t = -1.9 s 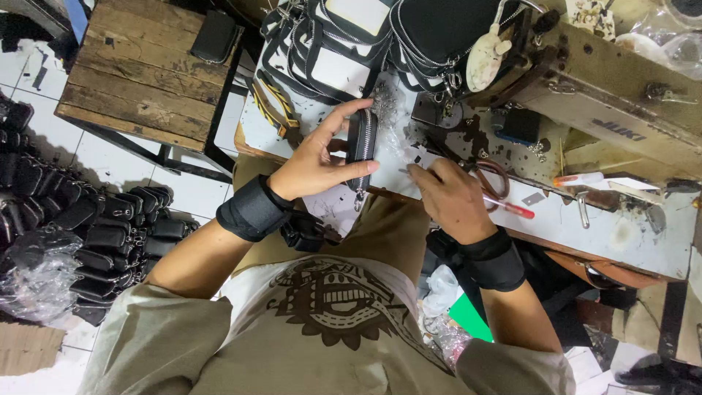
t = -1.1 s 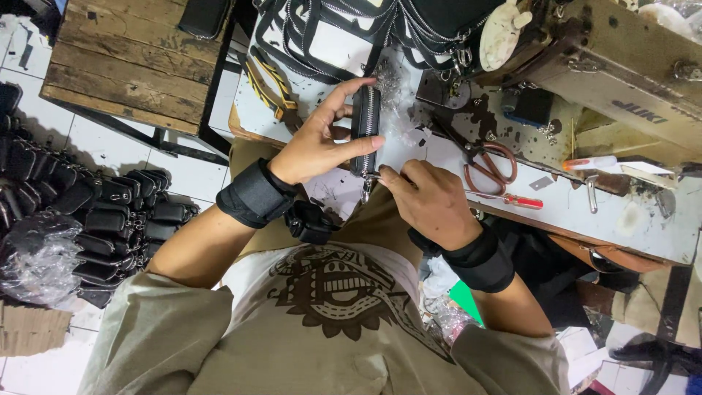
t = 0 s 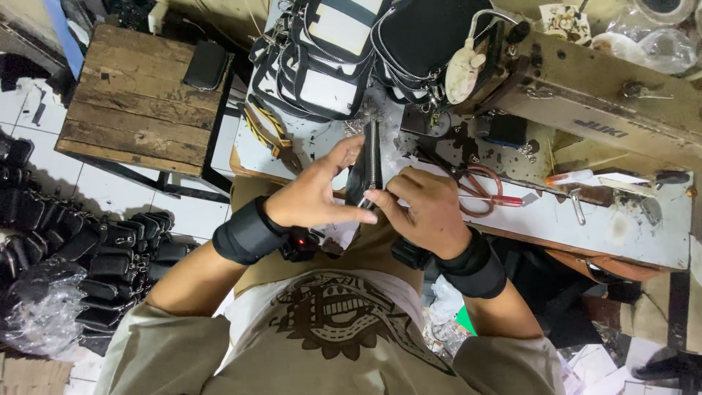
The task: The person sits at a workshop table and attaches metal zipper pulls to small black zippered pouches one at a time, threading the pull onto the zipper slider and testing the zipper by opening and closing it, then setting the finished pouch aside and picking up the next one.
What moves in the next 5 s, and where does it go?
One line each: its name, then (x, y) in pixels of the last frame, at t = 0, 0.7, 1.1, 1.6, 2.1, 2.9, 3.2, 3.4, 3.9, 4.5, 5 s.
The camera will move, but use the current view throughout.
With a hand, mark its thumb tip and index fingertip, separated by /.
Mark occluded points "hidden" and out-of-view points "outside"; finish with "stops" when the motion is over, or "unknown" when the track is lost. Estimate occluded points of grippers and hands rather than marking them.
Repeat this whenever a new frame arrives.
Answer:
small black zippered pouch: (365, 167) (348, 193) (347, 198) (347, 192) (361, 200) (361, 204) (361, 206) (360, 205) (363, 205) (365, 202) (364, 195)
red-handled screwdriver: (489, 199) (495, 191) (500, 183) (458, 202) (445, 208) (441, 206) (443, 206) (442, 207) (441, 202) (437, 188) (438, 189)
metal zipper pull: (367, 197) (370, 181) (367, 173) (367, 175) (369, 173) (366, 177) (367, 178) (368, 178) (371, 174) stops
left hand: (379, 223)/(371, 136) (375, 148)/(378, 160) (376, 165)/(375, 172) (363, 154)/(362, 162) (372, 162)/(369, 173) (366, 168)/(368, 177) (367, 169)/(370, 180) (367, 168)/(369, 178) (370, 165)/(371, 173) (365, 163)/(368, 173) (356, 148)/(361, 158)
right hand: (372, 188)/(395, 202) (372, 182)/(400, 194) (371, 170)/(405, 185) (362, 178)/(375, 182) (366, 177)/(372, 181) (369, 183)/(372, 188) (372, 182)/(374, 188) (374, 187)/(376, 191) (376, 184)/(377, 190) (369, 182)/(372, 185) (379, 172)/(379, 171)

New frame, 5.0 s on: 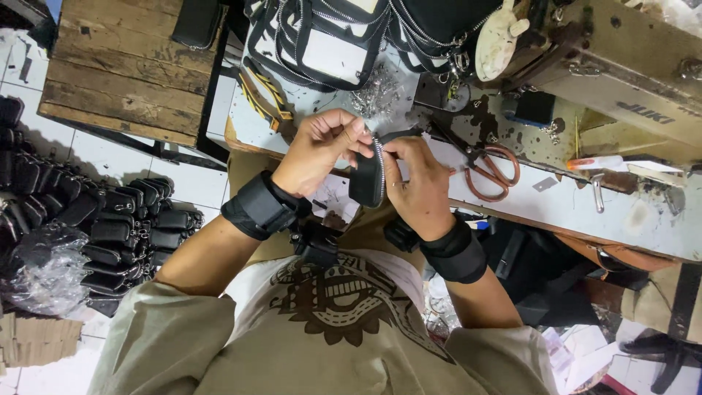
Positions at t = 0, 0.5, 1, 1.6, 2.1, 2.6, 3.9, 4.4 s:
left hand: (364, 121)/(368, 133) (367, 120)/(373, 134) (371, 120)/(373, 133) (366, 119)/(373, 132) (370, 121)/(374, 135) (373, 123)/(373, 139) (374, 132)/(370, 147) (375, 134)/(372, 146)

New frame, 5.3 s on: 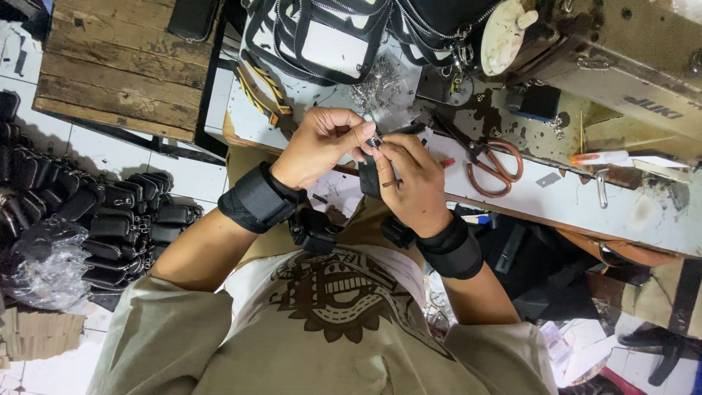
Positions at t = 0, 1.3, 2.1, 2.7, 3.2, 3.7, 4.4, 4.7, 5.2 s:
small black zippered pouch: (371, 173) (369, 172) (352, 170) (347, 173) (361, 152) (361, 157) (356, 129) (353, 130) (353, 110)
red-handled screwdriver: (446, 162) (447, 163) (526, 171) (521, 163) (516, 183) (517, 177) (505, 213) (478, 208) (486, 192)
metal zipper pull: (375, 142) (380, 141) (387, 143) (375, 141) (371, 167) (365, 174) (357, 182) (365, 182) (368, 170)
left hand: (374, 128)/(375, 140) (379, 131)/(380, 137) (365, 138)/(372, 143) (371, 133)/(374, 146) (370, 125)/(363, 140) (383, 130)/(368, 149) (372, 130)/(368, 122) (366, 128)/(367, 114) (368, 76)/(370, 94)
right hand: (376, 149)/(377, 150) (379, 145)/(381, 147) (401, 143)/(408, 151) (370, 144)/(390, 153) (365, 169)/(384, 171) (366, 165)/(382, 172) (355, 185)/(376, 188) (362, 185)/(374, 180) (394, 166)/(401, 151)

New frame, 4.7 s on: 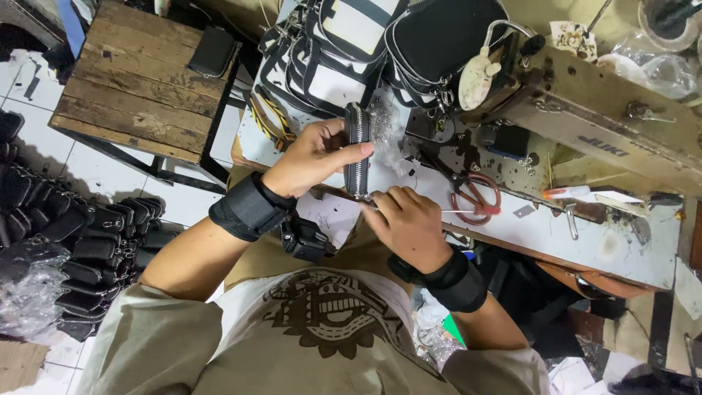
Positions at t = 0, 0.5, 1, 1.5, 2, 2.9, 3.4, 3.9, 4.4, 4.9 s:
small black zippered pouch: (356, 151) (357, 133) (365, 136) (364, 135) (363, 132) (345, 115) (347, 124) (361, 134) (368, 144) (358, 140)
red-handled screwdriver: (474, 212) (485, 190) (516, 198) (515, 197) (503, 228) (517, 176) stops
metal zipper pull: (366, 200) (370, 188) (375, 173) (372, 176) (370, 179) hidden hidden hidden hidden hidden
left hand: (370, 148)/(369, 137) (373, 103)/(371, 121) (384, 107)/(378, 118) (381, 105)/(374, 118) (384, 104)/(380, 123) (348, 94)/(354, 90) (350, 97)/(361, 113) (350, 114)/(382, 122) (360, 133)/(378, 137) (355, 123)/(372, 120)
right hand: (364, 202)/(375, 198) (396, 181)/(401, 169) (381, 170)/(386, 174) (367, 172)/(388, 177) (362, 181)/(384, 189) (409, 165)/(423, 176) (452, 155)/(451, 160) (379, 182)/(382, 180) (375, 195)/(382, 192) (372, 195)/(384, 190)

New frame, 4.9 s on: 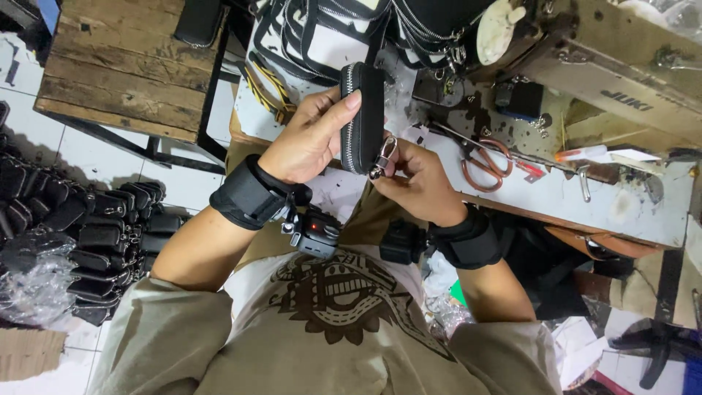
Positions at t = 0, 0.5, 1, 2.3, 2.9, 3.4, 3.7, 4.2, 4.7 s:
small black zippered pouch: (361, 118) (364, 116) (393, 168) (343, 155) (339, 84) (327, 148) (290, 187) (336, 152) hidden
left hand: (358, 99)/(377, 96) (362, 100)/(380, 94) (388, 216)/(404, 129) (342, 123)/(340, 130) (321, 28)/(327, 46) (311, 147)/(313, 152) (283, 194)/(285, 198) (332, 163)/(333, 165) (357, 142)/(349, 115)
right hand: (376, 177)/(389, 171) (373, 172)/(376, 170) (403, 147)/(410, 143) (361, 103)/(350, 119) (382, 67)/(370, 78) (449, 188)/(453, 189) (465, 251)/(466, 251) (439, 211)/(441, 207) (384, 194)/(385, 186)

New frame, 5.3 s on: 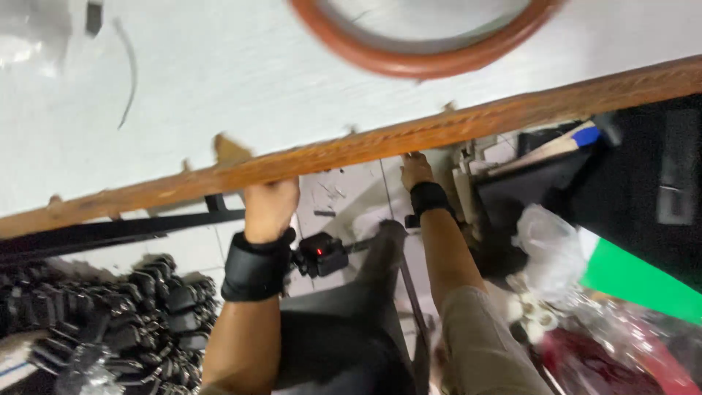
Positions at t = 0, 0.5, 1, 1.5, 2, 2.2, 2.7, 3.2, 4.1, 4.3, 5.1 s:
small black zippered pouch: hidden hidden hidden hidden (287, 353) outside outside hidden hidden hidden hidden
left hand: (310, 156)/(315, 145) (324, 165)/(328, 159) (346, 153)/(347, 149) (396, 271)/(403, 280) (287, 393)/(300, 393) outside outside unknown
right hand: (400, 168)/(403, 156) (393, 168)/(392, 160) (390, 171)/(389, 160) (448, 233)/(446, 228) (524, 341)/(519, 327) outside outside unknown

